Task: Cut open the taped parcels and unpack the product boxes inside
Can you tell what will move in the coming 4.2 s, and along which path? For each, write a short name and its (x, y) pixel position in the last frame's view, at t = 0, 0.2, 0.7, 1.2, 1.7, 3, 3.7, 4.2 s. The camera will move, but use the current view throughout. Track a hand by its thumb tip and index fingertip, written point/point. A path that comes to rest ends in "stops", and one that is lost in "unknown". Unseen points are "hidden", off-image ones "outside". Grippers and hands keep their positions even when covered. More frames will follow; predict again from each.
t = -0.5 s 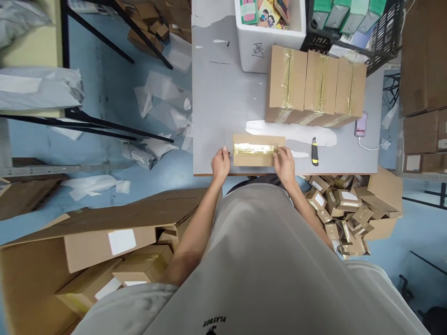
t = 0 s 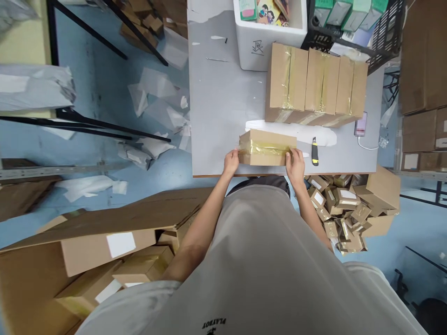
small taped cardboard parcel with white label: (267, 148) (273, 147) (258, 150) (271, 146) (276, 148) (277, 151) (269, 147) (264, 144)
left hand: (239, 143)/(244, 152) (246, 143)/(249, 149) (242, 150)/(236, 149) (238, 145)/(240, 151) (254, 148)/(252, 147) (289, 178)/(294, 161) (249, 155)/(248, 147) (241, 150)/(237, 145)
right hand: (288, 152)/(287, 147) (291, 151)/(291, 146) (276, 152)/(275, 150) (296, 149)/(293, 149) (299, 151)/(299, 148) unknown

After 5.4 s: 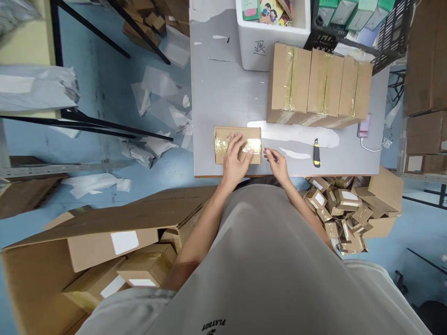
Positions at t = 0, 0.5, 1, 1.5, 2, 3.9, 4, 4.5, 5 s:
small taped cardboard parcel with white label: (237, 145) (221, 143) (259, 149) (260, 139) (264, 145) (273, 148) stops
yellow and black utility knife: (316, 153) (316, 153) (316, 153) (316, 153) (316, 153) (316, 153) (316, 153) (311, 145) (281, 152)
left hand: (254, 150)/(250, 141) (215, 145)/(206, 134) (240, 151)/(238, 141) (239, 147)/(228, 131) (242, 161)/(238, 146) (295, 108)/(279, 101) (289, 117)/(272, 106) (257, 148)/(242, 133) (256, 158)/(255, 142)
right hand: (266, 151)/(262, 150) (252, 149)/(250, 151) (282, 155)/(281, 152) (290, 144)/(286, 145) (290, 157)/(286, 155) (347, 130)/(343, 130) (321, 142)/(325, 142) (308, 152)/(309, 145) (283, 152)/(279, 148)

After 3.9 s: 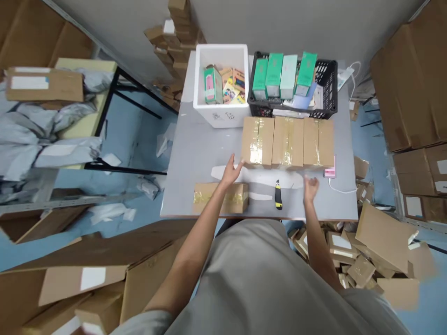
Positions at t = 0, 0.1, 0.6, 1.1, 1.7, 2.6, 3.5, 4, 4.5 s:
small taped cardboard parcel with white label: (221, 197) (221, 197) (220, 199) (219, 200) (221, 199) (219, 197) (217, 199) (216, 199) (244, 193)
yellow and black utility knife: (278, 195) (278, 195) (272, 189) (222, 202) (210, 202) (231, 197) (264, 197) (247, 199) (264, 186)
left hand: (245, 159)/(236, 152) (236, 167)/(226, 158) (203, 197)/(198, 182) (197, 209)/(209, 189) (198, 209)/(211, 188) (199, 204)/(208, 185) (197, 202)/(200, 185) (195, 202)/(194, 184) (224, 190)/(229, 180)
right hand: (306, 174)/(309, 172) (283, 185)/(293, 184) (269, 196)/(273, 188) (222, 203)/(225, 197) (215, 206)/(215, 198) (236, 200)/(237, 198) (256, 201)/(260, 200) (235, 197)/(244, 199) (253, 190)/(261, 191)

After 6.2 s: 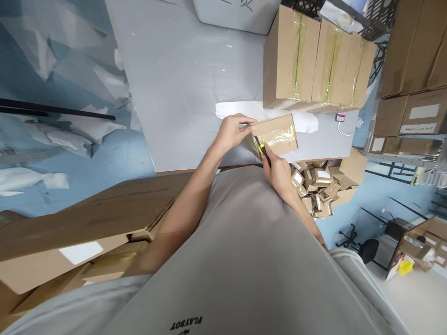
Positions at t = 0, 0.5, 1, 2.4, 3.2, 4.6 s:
yellow and black utility knife: (263, 151) (262, 152) (262, 151) (259, 151) (259, 150) (298, 145)
left hand: (257, 128)/(257, 125) (255, 128)/(257, 126) (255, 128)/(257, 126) (259, 127)/(255, 126) (256, 128)/(254, 126) (287, 138)/(290, 135)
right hand: (264, 157)/(265, 143) (264, 159)/(262, 144) (265, 158)/(263, 144) (263, 159)/(261, 145) (263, 158)/(261, 145) (298, 150)/(295, 143)

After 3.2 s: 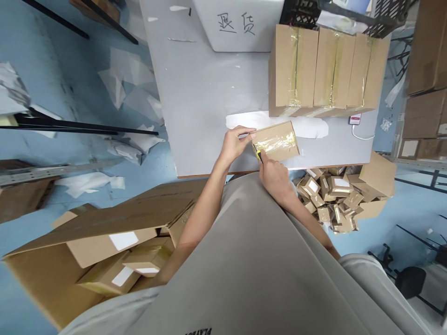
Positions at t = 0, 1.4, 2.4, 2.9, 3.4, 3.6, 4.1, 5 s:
yellow and black utility knife: (260, 155) (302, 150) (297, 145) (297, 150) (295, 158) stops
left hand: (257, 134)/(256, 133) (289, 143)/(292, 140) (294, 142)/(294, 137) (293, 143)/(296, 142) stops
right hand: (263, 163)/(262, 151) (302, 155)/(300, 147) (297, 153)/(299, 141) (298, 162)/(302, 147) (296, 168)/(299, 154) (295, 169)/(299, 155) stops

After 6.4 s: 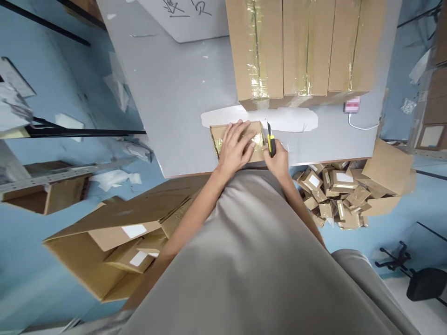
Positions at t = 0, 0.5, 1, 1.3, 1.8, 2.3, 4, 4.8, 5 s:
small taped cardboard parcel with white label: (237, 142) (224, 144) (246, 144) (245, 143) (246, 144) (246, 143) (242, 144) (240, 139) (238, 140)
yellow and black utility knife: (271, 140) (265, 140) (283, 139) (265, 141) (233, 148) (231, 146) (277, 137) (224, 156) (223, 157)
left hand: (255, 144)/(255, 134) (210, 151)/(210, 135) (214, 148)/(218, 138) (224, 153)/(225, 143) stops
right hand: (266, 145)/(266, 143) (255, 135)/(259, 137) (271, 139)/(277, 141) (259, 145)/(263, 138) (233, 152)/(237, 145) (237, 147)/(238, 145) (260, 137)/(269, 140) (222, 164)/(226, 145) (220, 163)/(227, 145)

